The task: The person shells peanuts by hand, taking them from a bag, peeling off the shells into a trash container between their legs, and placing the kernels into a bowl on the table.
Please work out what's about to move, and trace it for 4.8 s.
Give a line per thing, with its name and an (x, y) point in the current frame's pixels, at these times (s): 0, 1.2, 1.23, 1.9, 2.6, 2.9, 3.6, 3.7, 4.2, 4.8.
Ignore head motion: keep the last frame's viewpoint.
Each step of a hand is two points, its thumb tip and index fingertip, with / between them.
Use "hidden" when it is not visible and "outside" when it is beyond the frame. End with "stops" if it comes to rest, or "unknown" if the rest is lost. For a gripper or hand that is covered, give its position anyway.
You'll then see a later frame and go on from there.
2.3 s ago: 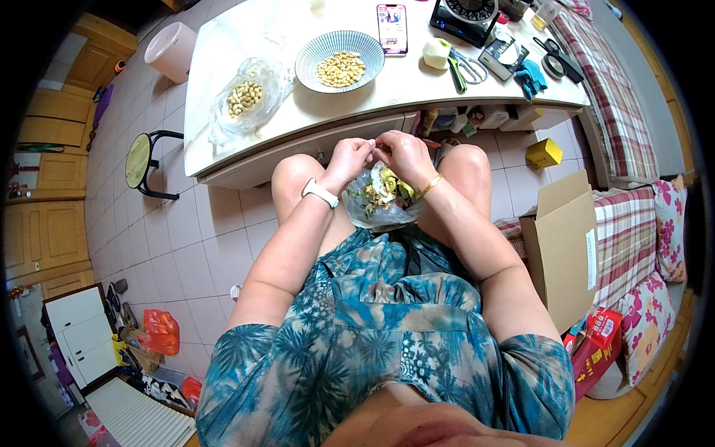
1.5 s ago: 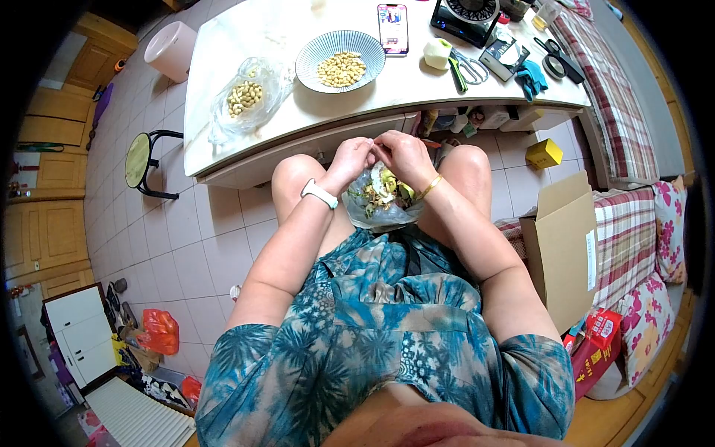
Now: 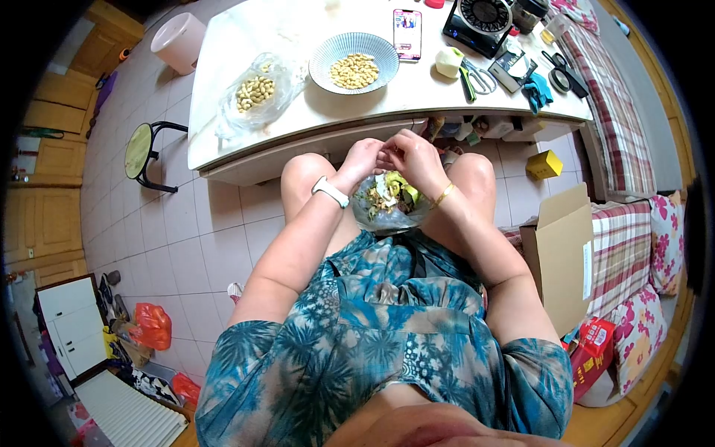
right hand: (390, 153)/(390, 148) (383, 169)/(381, 158) (382, 168)/(382, 158) (381, 171)/(379, 161) (380, 171)/(377, 164) (379, 172)/(378, 165) (380, 168)/(377, 163) (382, 169)/(378, 162) (383, 166)/(380, 160) (385, 162)/(385, 156)

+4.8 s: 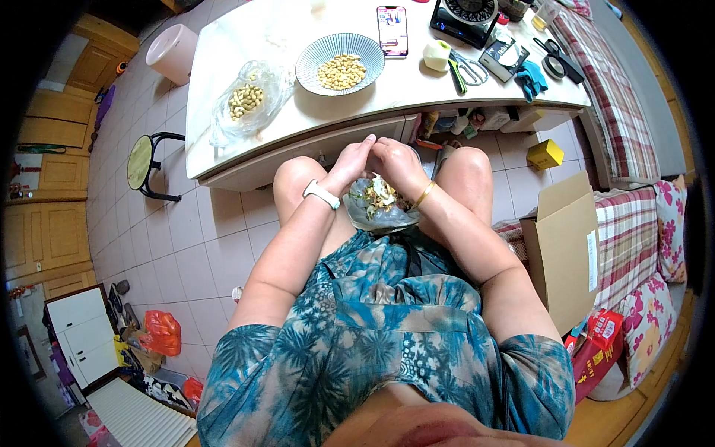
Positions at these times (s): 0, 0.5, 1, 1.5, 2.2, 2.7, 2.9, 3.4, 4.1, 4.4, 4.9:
left hand: (373, 135)/(383, 156) (369, 158)/(377, 154) (367, 154)/(374, 137) (375, 148)/(382, 130) (377, 161)/(383, 147) (378, 157)/(378, 146) (378, 158)/(379, 151) (383, 158)/(377, 153) (377, 168)/(382, 151) (372, 152)/(370, 136) (254, 122)/(243, 112)
right hand: (376, 161)/(375, 155) (392, 164)/(391, 165) (373, 161)/(373, 153) (375, 153)/(376, 150) (380, 156)/(379, 152) (378, 148)/(378, 144) (380, 144)/(379, 140) (383, 127)/(379, 120) (356, 84)/(352, 81) (376, 128)/(369, 120) (368, 150)/(365, 147)

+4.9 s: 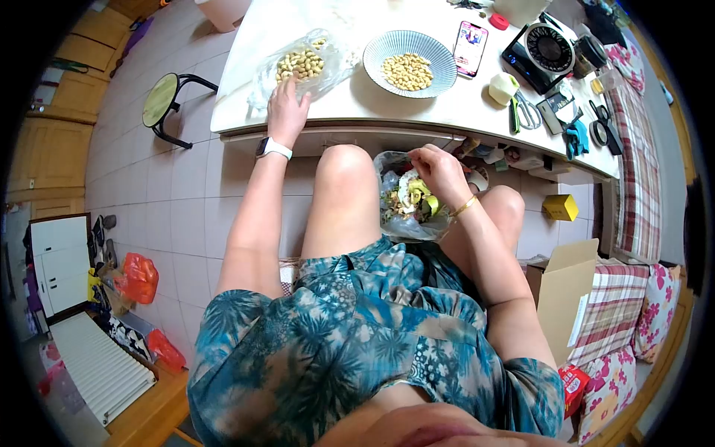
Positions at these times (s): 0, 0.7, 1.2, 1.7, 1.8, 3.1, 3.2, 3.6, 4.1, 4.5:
left hand: (306, 92)/(297, 78) (291, 89)/(284, 80) (278, 84)/(277, 84) (280, 76)/(276, 74) (279, 76)/(275, 76) (425, 165)/(429, 158) (423, 161)/(426, 157) (429, 163)/(429, 159) (432, 166)/(433, 164) (430, 159)/(431, 155)
right hand: (418, 160)/(416, 155) (417, 166)/(415, 163) (418, 168)/(417, 165) (418, 169)/(417, 167) (419, 170)/(417, 167) (433, 171)/(435, 161) stops

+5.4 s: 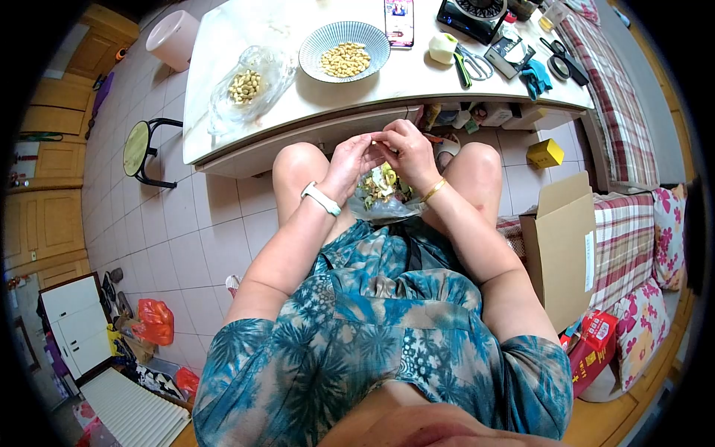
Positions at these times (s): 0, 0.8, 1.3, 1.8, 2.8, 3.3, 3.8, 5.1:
peanut: (372, 141) (373, 138) (374, 136) (399, 127) hidden hidden hidden hidden
left hand: (368, 136)/(382, 136) (370, 141)/(382, 137) (376, 145)/(384, 136) (373, 138)/(384, 139) (371, 140)/(383, 146) (368, 134)/(385, 145) (373, 137)/(384, 149) (370, 151)/(377, 144)
right hand: (384, 146)/(383, 140) (381, 151)/(382, 144) (379, 140)/(382, 134) (405, 119)/(394, 116) (386, 152)/(387, 149) (376, 159)/(375, 152) (382, 156)/(379, 152) (391, 153)/(393, 154)

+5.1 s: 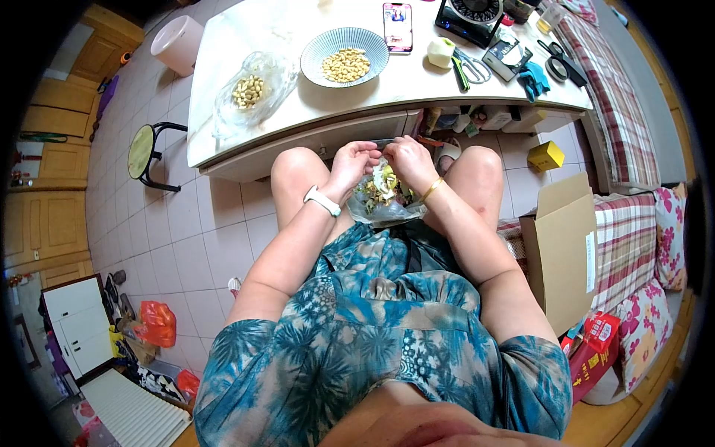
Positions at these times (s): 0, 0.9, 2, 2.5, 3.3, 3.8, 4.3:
left hand: (370, 154)/(377, 147) (375, 150)/(382, 139) (362, 138)/(375, 137) (370, 136)/(380, 136) (370, 137)/(380, 143) (377, 147)/(387, 153) (370, 137)/(383, 139)
right hand: (391, 156)/(393, 157) (381, 147)/(384, 142) (398, 125)/(391, 122) (400, 122)/(395, 123) (395, 125)/(387, 129) (394, 127)/(385, 134) (393, 125)/(386, 124)

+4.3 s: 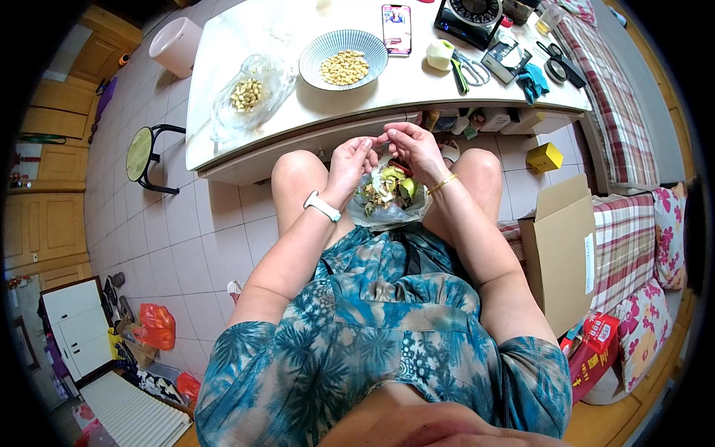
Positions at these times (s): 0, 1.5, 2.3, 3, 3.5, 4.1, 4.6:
left hand: (369, 141)/(382, 142) (374, 155)/(378, 152) (378, 157)/(385, 151) (373, 143)/(381, 145) (368, 143)/(378, 147) (382, 141)/(394, 142) (400, 132)/(399, 145)
right hand: (392, 129)/(385, 128) (381, 140)/(374, 142) (388, 135)/(381, 136) (388, 134)/(382, 129) (392, 134)/(386, 129) (407, 141)/(397, 135) (381, 84)/(375, 89)

